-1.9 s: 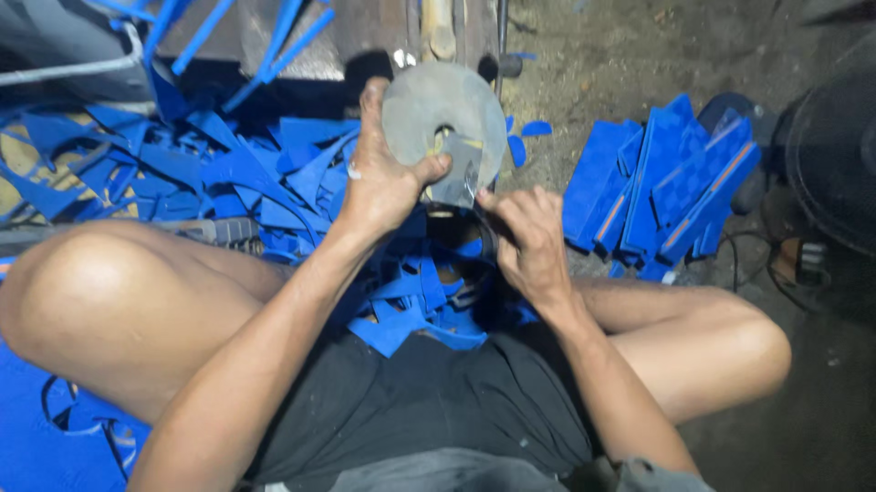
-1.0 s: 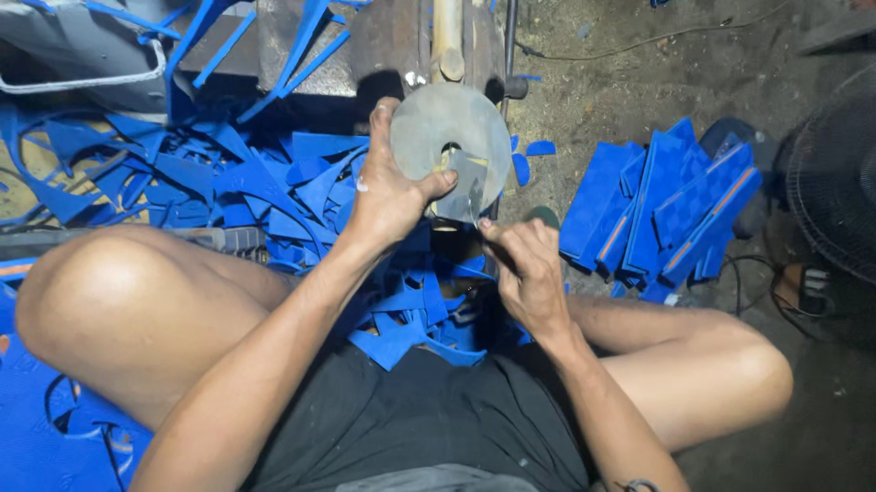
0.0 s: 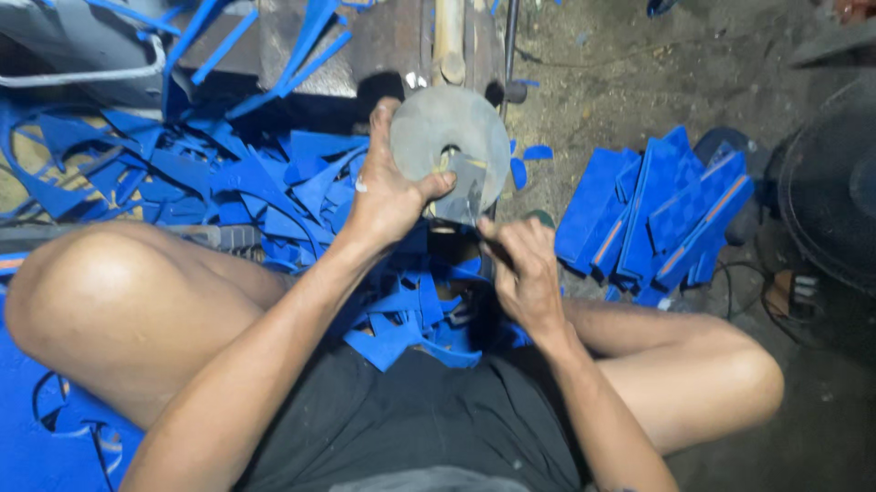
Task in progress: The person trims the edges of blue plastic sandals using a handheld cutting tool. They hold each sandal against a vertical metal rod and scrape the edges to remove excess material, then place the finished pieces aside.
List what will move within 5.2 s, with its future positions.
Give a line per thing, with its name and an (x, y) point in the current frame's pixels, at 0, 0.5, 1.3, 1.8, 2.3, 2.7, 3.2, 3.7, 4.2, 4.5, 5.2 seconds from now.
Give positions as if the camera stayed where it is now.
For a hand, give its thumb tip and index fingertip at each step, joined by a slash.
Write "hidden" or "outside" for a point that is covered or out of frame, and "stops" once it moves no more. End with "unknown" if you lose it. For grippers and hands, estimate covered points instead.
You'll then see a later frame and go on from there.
grey grinding disc: (450, 146) (450, 145) (453, 151) (455, 146) (458, 139) (458, 137) (458, 138) (459, 137) (460, 131) (463, 131) (467, 133)
dark sandpaper piece: (461, 189) (461, 189) (467, 193) (468, 189) (471, 185) (472, 181) (472, 183) (477, 180) stops
blue-handled knife: (483, 234) (488, 245) (487, 255) (487, 256) (490, 254) (492, 246) (477, 261) (478, 253) (478, 249) (502, 266) (496, 264)
left hand: (459, 181)/(404, 94) (459, 175)/(392, 88) (456, 189)/(407, 111) (461, 176)/(407, 94) (461, 176)/(411, 92) (462, 171)/(412, 87) (461, 174)/(400, 93) (462, 176)/(399, 95) (459, 173)/(386, 87) (464, 172)/(394, 83) (465, 167)/(399, 75)
right hand: (485, 246)/(481, 227) (493, 256)/(494, 234) (490, 237)/(491, 234) (494, 237)/(491, 234) (498, 231)/(496, 228) (498, 229)/(500, 226) (482, 237)/(483, 238) (490, 229)/(490, 230) (486, 226)/(487, 226) (516, 252)/(514, 249) (495, 270)/(497, 242)

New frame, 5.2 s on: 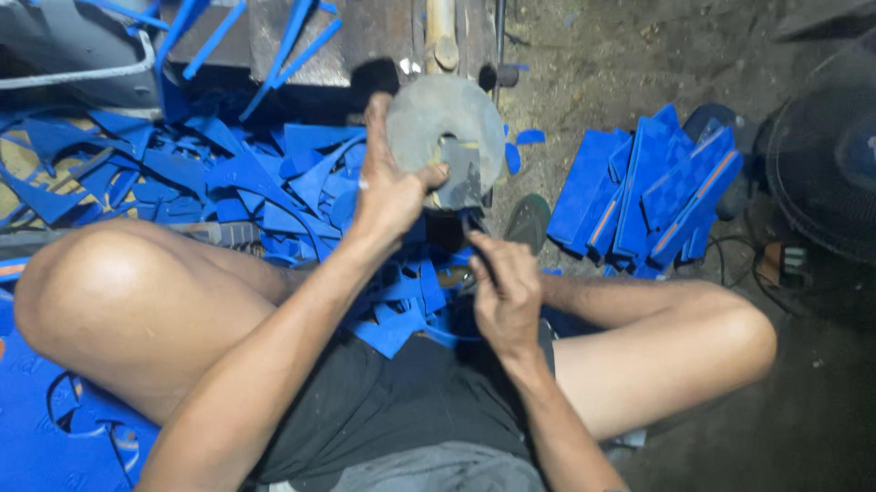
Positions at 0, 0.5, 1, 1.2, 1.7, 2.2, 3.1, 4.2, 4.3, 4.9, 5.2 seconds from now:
grey grinding disc: (446, 135) (337, 223) (327, 194) (334, 200) stops
dark sandpaper piece: (460, 175) (338, 243) (315, 209) (316, 198) stops
blue-handled knife: (478, 249) (629, 160) (708, 194) (753, 196) (766, 199) (643, 159) hidden (477, 211) (472, 209) (563, 175) (564, 176)
blue sandal sole with orange stripe: (589, 193) (589, 193) (589, 193) (589, 193) (585, 195) (566, 130) (510, 89) (424, 84) (422, 87) (434, 94) (436, 98)
left hand: (446, 167)/(383, 91) (339, 226)/(339, 171) (390, 209)/(393, 185) (570, 253)/(565, 238) (619, 214)/(591, 176) (599, 224)/(570, 166) (502, 124)/(501, 80) (393, 71)/(437, 80) (389, 70)/(433, 76) (384, 74)/(413, 80) (392, 77)/(414, 81)
right hand: (477, 253)/(477, 230) (618, 169)/(630, 143) (690, 200)/(713, 179) (735, 199)/(758, 182) (747, 202)/(766, 184) (595, 171)/(632, 162) (529, 134)/(505, 132) (487, 221)/(484, 193) (483, 219)/(482, 192) (491, 176)/(491, 175) (484, 178)/(489, 181)

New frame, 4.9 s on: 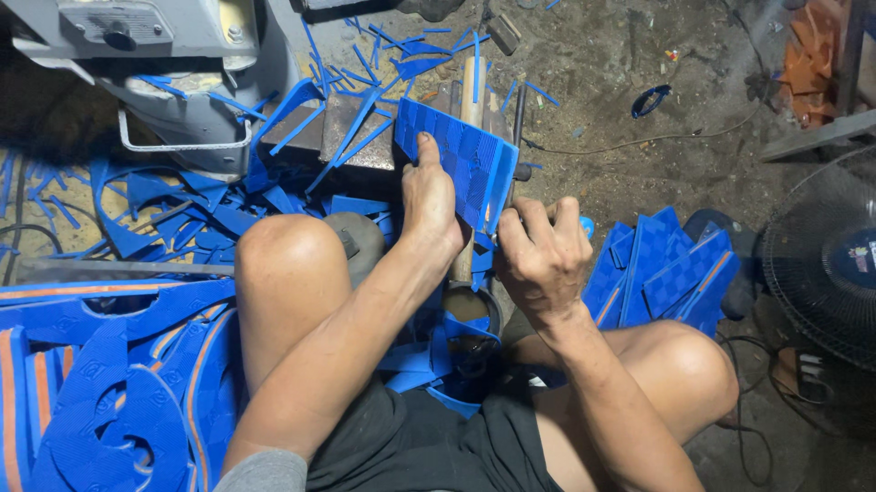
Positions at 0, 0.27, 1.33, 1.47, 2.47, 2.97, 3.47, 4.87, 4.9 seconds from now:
blue-handled knife: (583, 227) (584, 227) hidden hidden (505, 234) (508, 228) (558, 204) (597, 184) (604, 184)
blue sandal sole with orange stripe: (458, 164) (463, 167) (503, 185) (512, 193) (481, 219) (480, 222) (480, 223) (501, 226) (502, 224)
left hand: (416, 131)/(441, 143) (423, 134)/(442, 143) (470, 162)/(499, 165) (477, 170)/(503, 176) (465, 189)/(488, 205) (459, 198)/(483, 213) (458, 198)/(480, 209) (493, 218)/(511, 245) (489, 215)/(510, 237)
right hand: (510, 224)/(510, 221) (503, 226)/(508, 228) (513, 216)/(526, 214) (518, 210)/(529, 206) (507, 258)/(506, 238) (514, 239)/(510, 228) (515, 215)/(493, 196) (573, 174)/(567, 159) (583, 172)/(576, 158)

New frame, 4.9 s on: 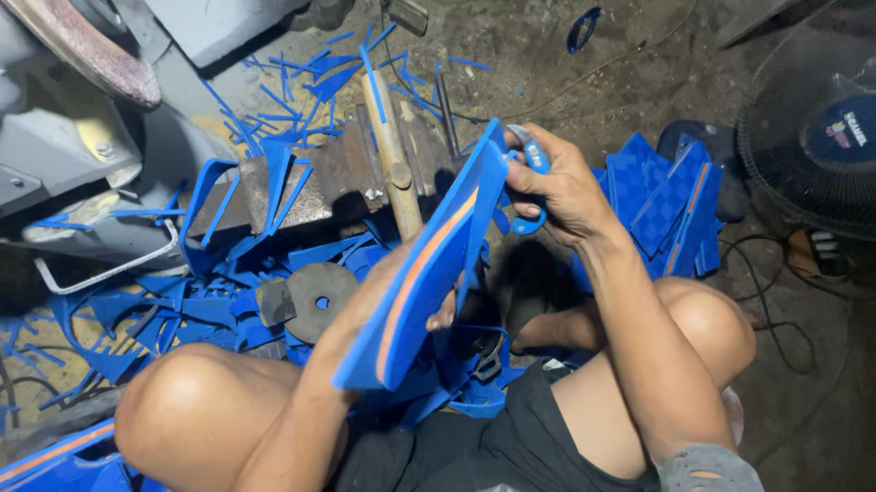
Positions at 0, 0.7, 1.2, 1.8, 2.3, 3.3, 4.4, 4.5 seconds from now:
blue-handled knife: (534, 167) (474, 271) (511, 234) (519, 225) (519, 214) (516, 211) hidden hidden
blue sandal sole with orange stripe: (430, 260) (380, 174) (385, 180) (389, 180) (391, 189) (419, 196) (428, 244) (429, 242)
left hand: (427, 239)/(458, 251) (322, 152)/(380, 148) (329, 166)/(364, 162) (332, 167)/(364, 168) (335, 172)/(359, 170) (382, 188)/(395, 173) (397, 219)/(426, 227) (397, 225)/(426, 234)
right hand: (506, 164)/(498, 147) (437, 282)/(445, 249) (455, 266)/(438, 235) (451, 241)/(449, 229) (444, 240)/(442, 223) (447, 240)/(452, 228) (458, 239)/(452, 220) (460, 230)/(452, 214)

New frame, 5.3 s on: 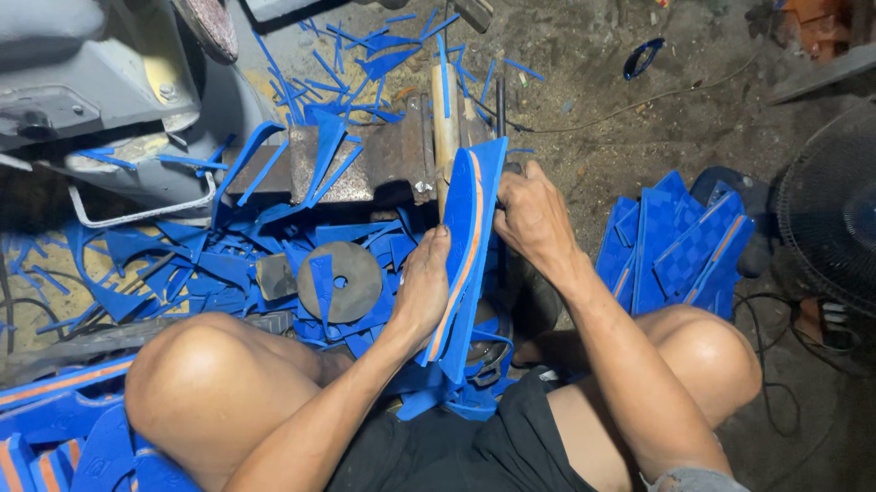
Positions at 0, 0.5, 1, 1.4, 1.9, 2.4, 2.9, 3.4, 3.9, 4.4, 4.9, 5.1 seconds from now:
blue-handled knife: hidden hidden hidden hidden (476, 286) (507, 292) (571, 260) (579, 249) (597, 238) (545, 221) (528, 229) (537, 209)
blue sandal sole with orange stripe: (465, 250) (464, 249) (449, 241) (450, 242) (386, 162) (405, 154) (434, 199) (433, 187) (449, 187) (452, 187) (467, 231) (461, 242)
left hand: (441, 231)/(447, 230) (437, 230)/(441, 228) (430, 229)/(441, 236) (431, 219)/(447, 238) (361, 168)/(388, 162) (366, 173)/(454, 152) (406, 150)/(430, 178) (404, 156)/(420, 176) (420, 165)/(440, 179) (445, 166)/(437, 164) (446, 221)/(454, 244) (438, 233)/(454, 252)
right hand: (500, 202)/(493, 199) (479, 180)/(491, 182) (481, 177)/(490, 175) (474, 165)/(488, 171) (435, 294)/(457, 252) (499, 267)/(477, 276) (494, 285)/(500, 244) (503, 250)/(500, 242) (510, 236)/(510, 236) (542, 225)/(537, 213) (516, 237)/(542, 226) (527, 214)/(541, 208)

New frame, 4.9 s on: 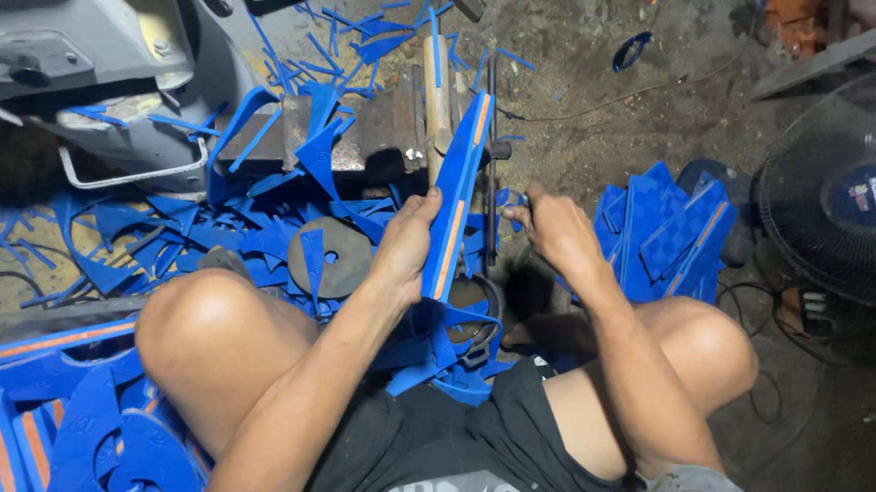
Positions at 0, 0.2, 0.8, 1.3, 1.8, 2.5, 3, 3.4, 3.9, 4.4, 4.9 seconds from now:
blue-handled knife: (517, 201) (526, 177) (488, 159) hidden hidden hidden hidden (486, 243) (490, 257) (506, 277) (528, 293)
blue sandal sole with orange stripe: (457, 198) (451, 207) (446, 207) (446, 209) (445, 208) (448, 208) (449, 209) (450, 200) (456, 197) (473, 191) (512, 201)
left hand: (437, 188)/(444, 212) (429, 198)/(444, 218) (422, 200)/(443, 219) (422, 205)/(442, 219) (421, 201)/(441, 219) (421, 203)/(441, 221) (421, 204)/(440, 218) (422, 200)/(441, 218) (424, 192)/(444, 210) (429, 194)/(450, 212) (451, 205)/(462, 196)
right hand: (505, 208)/(530, 198) (516, 181)/(529, 176) (484, 160)/(487, 162) (484, 160)/(484, 161) (481, 163)/(483, 164) (474, 164)/(479, 166) (468, 174)/(464, 174) (473, 173)/(454, 179) (467, 185)/(451, 198) (465, 219)/(471, 241) (480, 247)/(491, 266)

